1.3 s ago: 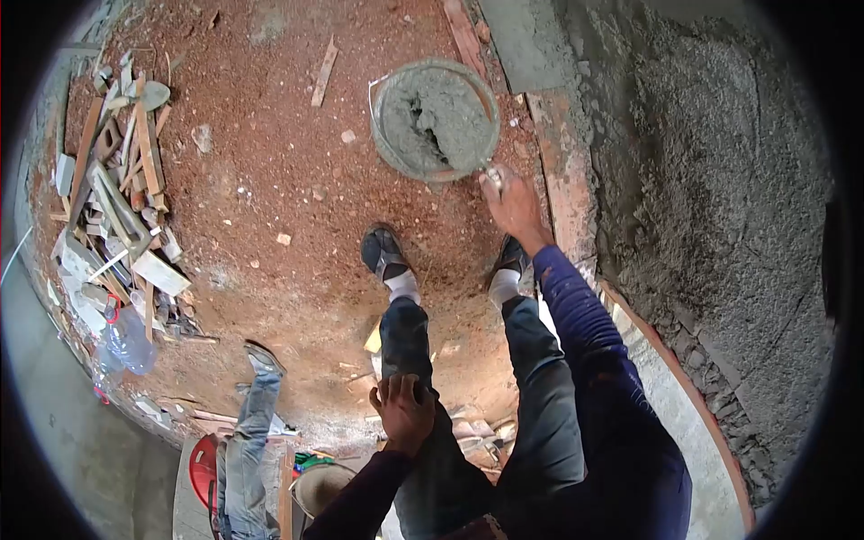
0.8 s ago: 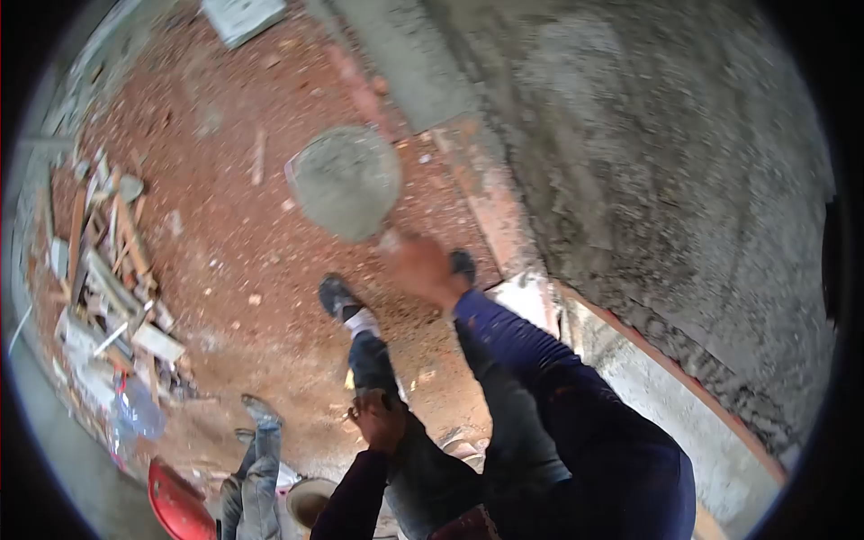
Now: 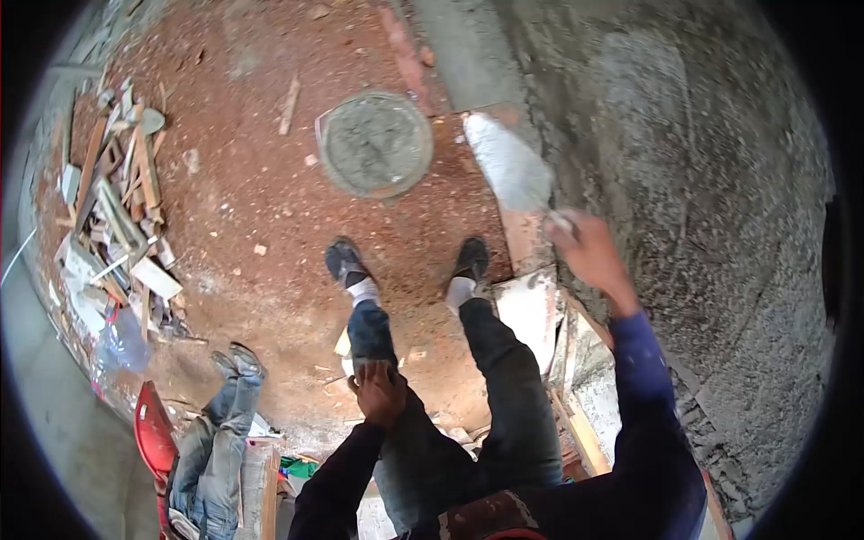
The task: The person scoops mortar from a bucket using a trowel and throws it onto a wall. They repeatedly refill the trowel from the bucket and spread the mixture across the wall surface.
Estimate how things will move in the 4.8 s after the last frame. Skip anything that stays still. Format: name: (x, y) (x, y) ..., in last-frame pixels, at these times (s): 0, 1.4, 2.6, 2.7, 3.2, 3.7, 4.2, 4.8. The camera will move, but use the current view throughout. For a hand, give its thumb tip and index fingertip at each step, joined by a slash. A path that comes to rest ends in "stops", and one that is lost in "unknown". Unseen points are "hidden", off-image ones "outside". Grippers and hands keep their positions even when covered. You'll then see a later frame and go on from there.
metal trowel with wooden handle: (520, 175) (377, 184) (373, 167) (384, 167) (388, 162) (414, 160) (567, 149) (390, 163)
left hand: (396, 377)/(388, 368) (387, 375)/(380, 367) (360, 379)/(352, 368) (358, 377)/(351, 366) (361, 376)/(354, 366) (396, 370)/(391, 364) (408, 376)/(399, 367) (359, 378)/(354, 369)
right hand: (549, 219)/(555, 219) (410, 222)/(419, 218) (399, 188)/(411, 189) (401, 191)/(413, 191) (403, 180)/(412, 185) (473, 188)/(468, 189) (599, 208)/(600, 206) (400, 188)/(411, 190)

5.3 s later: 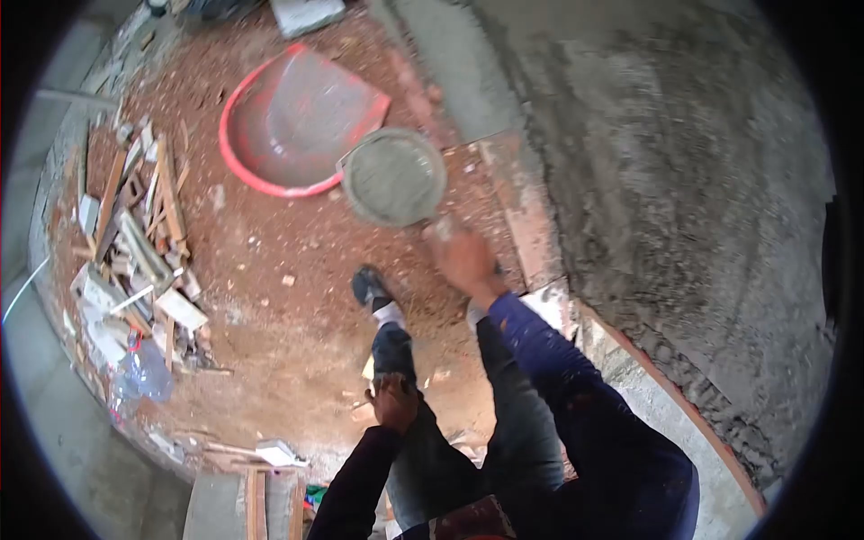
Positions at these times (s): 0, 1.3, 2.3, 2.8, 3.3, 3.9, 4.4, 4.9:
metal trowel with wooden handle: (408, 202) (402, 196) (396, 197) (375, 188) (402, 195) (420, 150) (386, 205) (402, 193)
left hand: (409, 388)/(402, 381) (394, 392)/(390, 386) (391, 385)/(385, 377) (357, 200)/(347, 191) (339, 195)/(345, 187) (353, 196)/(360, 189) stops
right hand: (429, 235)/(445, 234) (415, 213)/(426, 209) (408, 208)/(419, 214) (387, 202)/(394, 198) (433, 209)/(432, 200) (450, 160)/(442, 148) (393, 190)/(394, 194) (417, 210)/(417, 208)

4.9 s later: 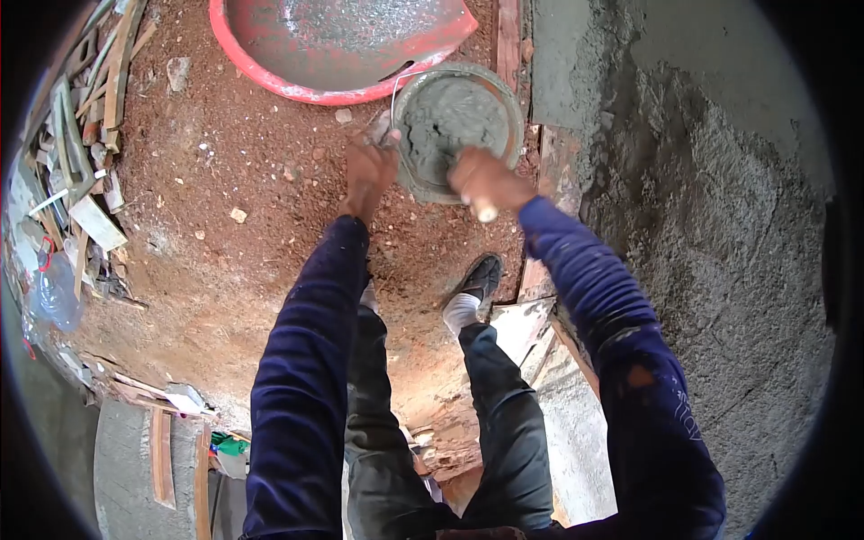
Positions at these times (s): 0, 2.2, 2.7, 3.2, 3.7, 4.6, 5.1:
metal trowel with wooden handle: (451, 153) (431, 150) (488, 154) (493, 161) (473, 193) (479, 170) (469, 301)
mortar bucket with wire handle: (456, 132) (455, 131) (461, 137) (463, 139) (486, 157) (458, 135) (416, 190)
left hand: (381, 130)/(385, 124) (383, 144)/(386, 142) (403, 146)/(397, 138) (407, 145)/(400, 135) (441, 168)/(429, 147) (405, 144)/(392, 133) (345, 215)/(347, 205)
right hand: (464, 184)/(463, 181) (452, 187)/(449, 178) (507, 162)/(517, 161) (519, 212)/(524, 217) (475, 210)/(480, 204) (492, 218)/(496, 216) (489, 364)/(494, 335)

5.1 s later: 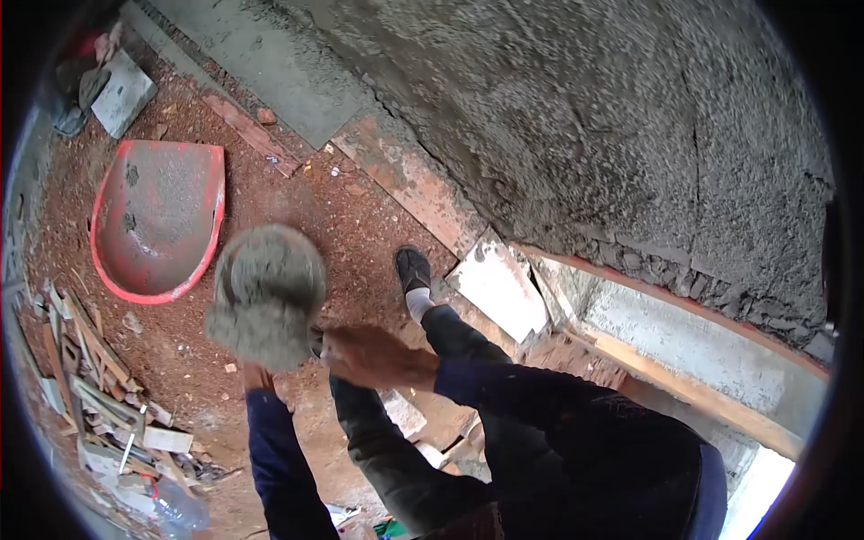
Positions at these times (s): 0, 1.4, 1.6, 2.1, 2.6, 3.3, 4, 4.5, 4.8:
metal trowel with wooden handle: (277, 335) (502, 516) (484, 506) (405, 525) (592, 207) (566, 450) (502, 520) (599, 259) (720, 413)
mortar bucket with wire handle: (270, 279) (426, 476) (417, 477) (338, 488) (373, 500) (535, 469) (449, 516) (430, 499) (489, 477)
left hand: (259, 324)/(259, 316) (397, 527)/(380, 510) (388, 525)/(376, 511) (353, 536)/(334, 519) (399, 539)/(393, 537) (510, 504)/(482, 500) outside/(425, 539) (447, 532)/(435, 530) (493, 510)/(486, 503)
right hand: (330, 359)/(330, 336) (554, 517)/(558, 492) (534, 510)/(538, 483) (479, 522)/(474, 504) (622, 238)/(604, 218) (581, 454)/(585, 437) (541, 516)/(543, 497) (607, 302)/(598, 296) (732, 419)/(730, 403)

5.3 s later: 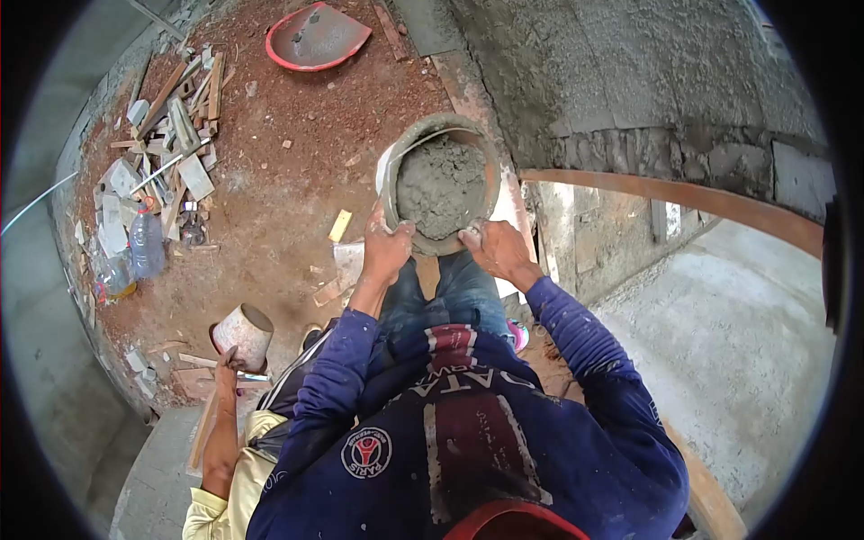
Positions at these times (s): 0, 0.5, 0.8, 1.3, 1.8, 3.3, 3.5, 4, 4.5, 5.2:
metal trowel with wooden handle: (456, 227) (436, 224) (393, 229) (604, 139) (495, 249) (647, 142) (523, 215) (469, 256) (445, 232) (529, 179)
mortar bucket with wire handle: (437, 184) (409, 203) (378, 225) (395, 252) (472, 216) (394, 253) (425, 245) (455, 222) (419, 222) (394, 278)
left hand: (408, 226)/(401, 197) (386, 250)/(373, 227) (365, 269)/(348, 257) (382, 284)/(372, 279) (446, 250)/(430, 218) (377, 283)/(369, 272) (405, 277)/(393, 256) (419, 258)/(415, 223) (388, 263)/(380, 238) (377, 308)/(369, 299)
right hand: (467, 235)/(480, 233) (466, 252)/(479, 247) (427, 253)/(428, 246) (615, 160)/(607, 170) (505, 258)/(519, 259) (638, 167)/(634, 180) (562, 240)/(567, 237) (484, 283)/(492, 275) (471, 268)/(481, 261) (541, 208)/(542, 212)

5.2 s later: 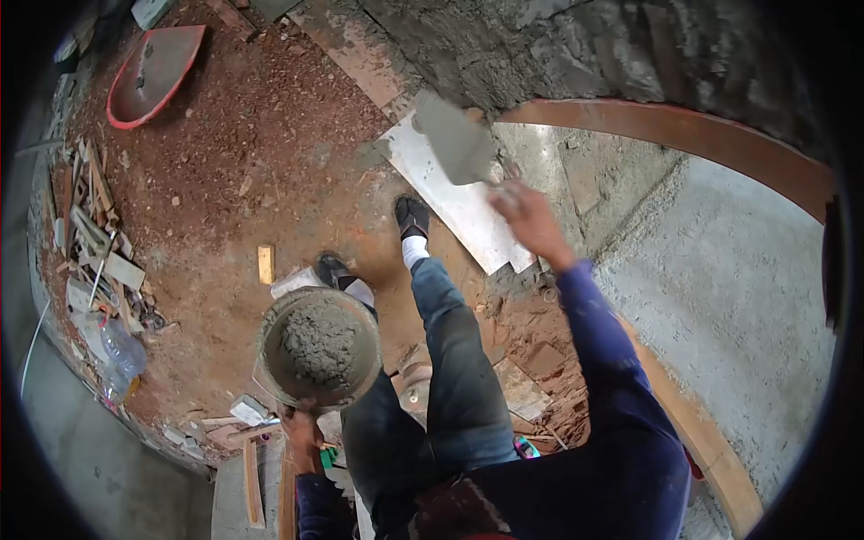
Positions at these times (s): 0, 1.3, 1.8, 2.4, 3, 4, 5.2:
metal trowel with wooden handle: (462, 146) (453, 133) (392, 177) hidden (257, 433) (349, 215) (291, 404)
mortar bucket with wire handle: (319, 350) (367, 298) (361, 305) (298, 343) (209, 414) (254, 398) (236, 424)
left hand: (308, 401)/(298, 387) (362, 337)/(346, 324) (352, 353)/(341, 340) (298, 402)/(277, 375) (227, 453)/(194, 415) (253, 442)/(246, 433) (237, 465)/(199, 423)
right hand: (495, 195)/(501, 195) (457, 159)/(464, 162) (413, 222)/(419, 216) unknown

